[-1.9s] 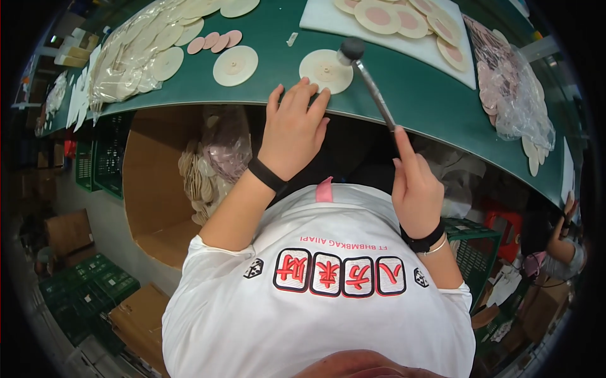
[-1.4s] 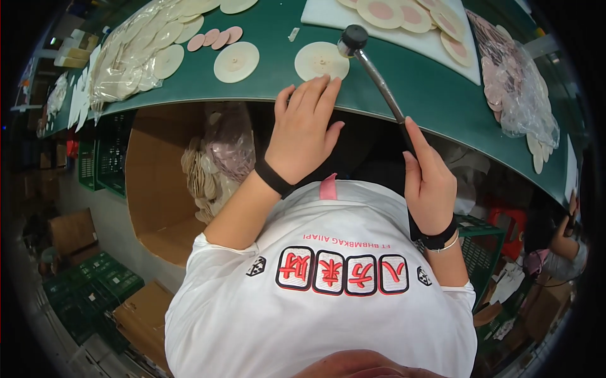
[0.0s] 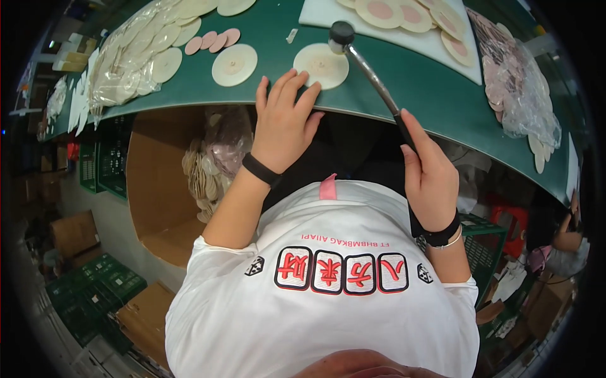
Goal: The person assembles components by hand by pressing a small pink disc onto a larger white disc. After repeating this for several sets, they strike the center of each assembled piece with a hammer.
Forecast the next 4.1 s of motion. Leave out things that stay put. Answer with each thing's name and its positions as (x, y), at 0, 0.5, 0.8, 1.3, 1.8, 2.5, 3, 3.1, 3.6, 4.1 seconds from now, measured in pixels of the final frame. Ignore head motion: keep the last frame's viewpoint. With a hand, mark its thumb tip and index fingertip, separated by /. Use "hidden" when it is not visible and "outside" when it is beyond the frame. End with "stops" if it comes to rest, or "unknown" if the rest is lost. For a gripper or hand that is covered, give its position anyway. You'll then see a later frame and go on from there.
hammer with black and yellow head: (381, 89) (469, 85) (482, 86) (481, 87) (481, 89) (483, 88) (483, 85) (484, 85) (453, 109) (405, 112)
white disc with pink center: (321, 65) (307, 69) (317, 77) (344, 89) (364, 94) (379, 12) stops
white disc with pink center: (234, 64) (234, 64) (234, 64) (234, 64) (234, 64) (236, 58) (322, 76) (349, 79) (365, 87) (363, 87)
left hand: (313, 115)/(320, 86) (295, 84)/(290, 64) (297, 75)/(293, 62) (328, 90)/(319, 62) (356, 90)/(345, 51) (284, 81)/(264, 53) (324, 114)/(312, 80) (347, 120)/(343, 86) (353, 123)/(364, 96) (351, 129)/(361, 100)
right hand: (411, 149)/(408, 112) (463, 129)/(475, 103) (477, 118)/(484, 99) unknown

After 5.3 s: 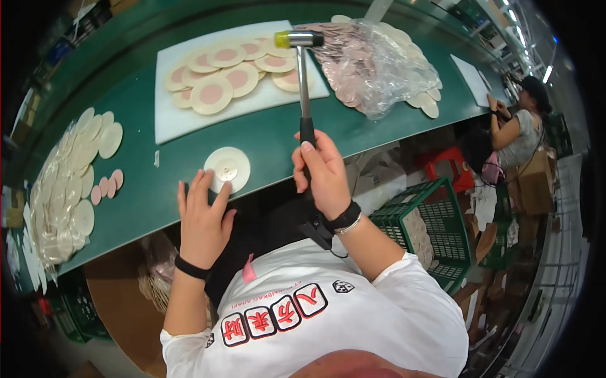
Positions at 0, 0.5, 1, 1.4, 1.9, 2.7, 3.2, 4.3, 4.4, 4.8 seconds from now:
hammer with black and yellow head: (305, 102) (301, 145) (270, 174) (267, 177) (275, 174) (274, 175) (276, 155) (269, 173) (268, 171) (272, 158)
white disc with pink center: (226, 170) (230, 164) (229, 166) (228, 164) (228, 161) (224, 160) (219, 163) (216, 163) (217, 165) (212, 166)
left hand: (226, 213)/(226, 184) (228, 202)/(225, 178) (225, 198)/(225, 179) (225, 198)/(226, 178) (223, 202)/(229, 174) (224, 203)/(227, 174) (234, 204)/(239, 174) (232, 208)/(236, 179) (233, 210)/(236, 181) (227, 211)/(223, 179)
right hand: (299, 150)/(294, 140) (306, 187)/(308, 181) (296, 206)/(301, 194) (294, 207)/(299, 195) (297, 209)/(302, 198) (296, 211)/(301, 199) (306, 204)/(302, 177) (308, 206)/(296, 179) (308, 206)/(298, 179) (307, 199)/(298, 172)

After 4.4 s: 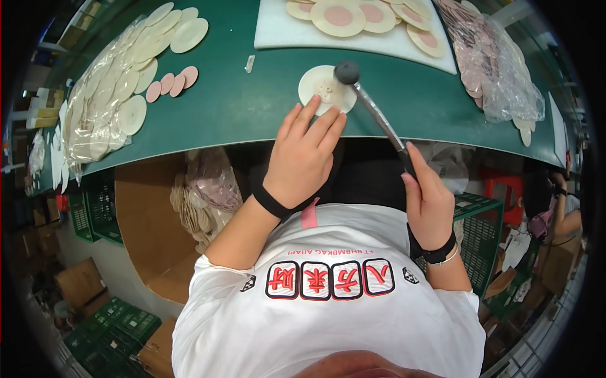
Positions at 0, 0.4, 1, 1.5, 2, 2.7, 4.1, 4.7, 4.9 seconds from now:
hammer with black and yellow head: (381, 120) (392, 109) (386, 108) (377, 122) (402, 100) (457, 53) (460, 58) stops
white disc with pink center: (327, 91) (325, 89) (325, 86) (324, 85) (321, 87) (313, 113) (285, 85) (302, 79) (303, 80)
left hand: (323, 146)/(342, 115) (320, 144)/(332, 109) (315, 144)/(325, 106) (312, 141)/(318, 107) (321, 135)/(321, 88) (305, 133)/(312, 112) (274, 93)/(273, 74) (290, 92)/(286, 69) (290, 91)/(287, 70)
right hand: (407, 174)/(412, 142) (410, 167)/(414, 136) (406, 170)/(407, 135) (405, 178)/(406, 145) (401, 156)/(406, 132) (436, 91)/(435, 76) (431, 92)/(434, 75) (442, 96)/(442, 78) (442, 96)/(442, 78)

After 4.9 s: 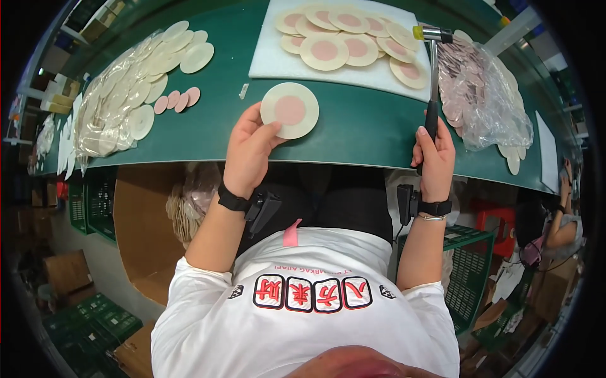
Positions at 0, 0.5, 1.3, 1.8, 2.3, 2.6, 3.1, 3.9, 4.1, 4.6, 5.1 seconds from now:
hammer with black and yellow head: (434, 91) (430, 91) (426, 86) (432, 89) (433, 89) (430, 88) (433, 88) (420, 90) stops
white disc with pink center: (290, 111) (343, 40) (353, 45) stops
bunch of small pink discs: (177, 100) (177, 100) (177, 100) (177, 100) (190, 101) (233, 96) stops
large white disc: (197, 58) (197, 58) (197, 58) (197, 58) (197, 58) (197, 58) (198, 59) (178, 80) (189, 104) (201, 111) (238, 140)
small pink disc: hidden hidden hidden hidden hidden hidden hidden hidden hidden (237, 82) (241, 145)
left hand: (275, 120)/(276, 101) (320, 49)/(326, 41) (246, 171)/(253, 150) (171, 122)/(166, 111) (195, 110)/(187, 94) (233, 107)/(226, 86) (194, 60)/(177, 50) (174, 79)/(180, 72) (180, 107)/(187, 93) (192, 117)/(195, 102) (230, 158)/(229, 134)
right hand: (420, 128)/(423, 110) (415, 129)/(420, 111) (405, 124)/(411, 107) (422, 125)/(424, 111) (422, 125)/(425, 110) (421, 123)/(425, 110) (429, 126)/(433, 110) (376, 121)/(373, 88) (248, 96)/(244, 78) (237, 81)/(243, 77) (251, 145)/(259, 136)

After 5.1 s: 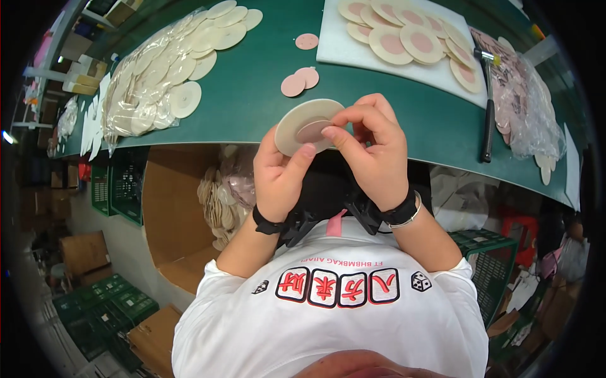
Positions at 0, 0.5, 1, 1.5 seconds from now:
large white disc: (309, 126) (328, 156) (337, 174) (340, 175)
small pink disc: (314, 131) (332, 161) hidden hidden
left hand: (299, 144)/(299, 118) (320, 167)/(324, 145) (325, 182)/(334, 164) (325, 179)/(337, 163)
right hand: (326, 133)/(336, 124) (341, 165)/(353, 152) (346, 174)/(363, 171) (355, 177)/(364, 171)

